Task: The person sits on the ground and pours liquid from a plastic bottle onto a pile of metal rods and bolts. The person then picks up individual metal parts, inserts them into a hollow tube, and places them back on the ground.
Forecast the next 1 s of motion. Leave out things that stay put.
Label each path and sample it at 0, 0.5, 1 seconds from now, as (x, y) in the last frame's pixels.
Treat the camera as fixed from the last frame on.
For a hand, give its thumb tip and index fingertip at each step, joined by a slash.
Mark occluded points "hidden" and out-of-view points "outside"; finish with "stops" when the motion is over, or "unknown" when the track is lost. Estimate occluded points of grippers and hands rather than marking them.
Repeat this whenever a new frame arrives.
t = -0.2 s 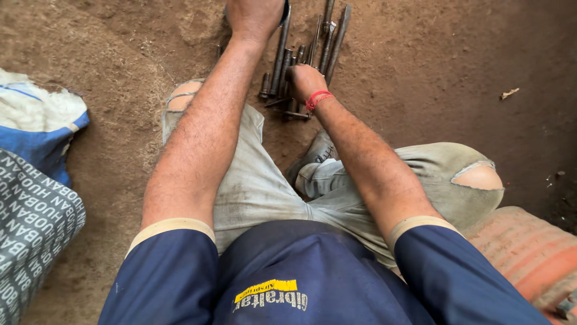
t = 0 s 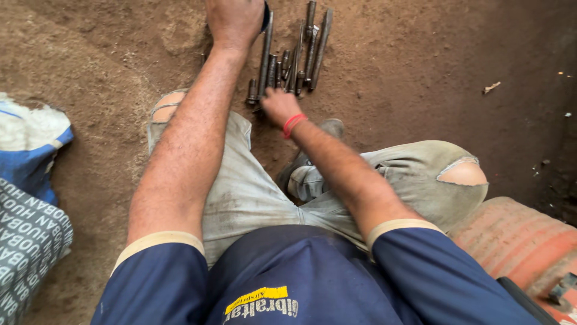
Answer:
right hand: (269, 104)/(270, 104) (266, 109)/(269, 108) (254, 122)/(258, 118)

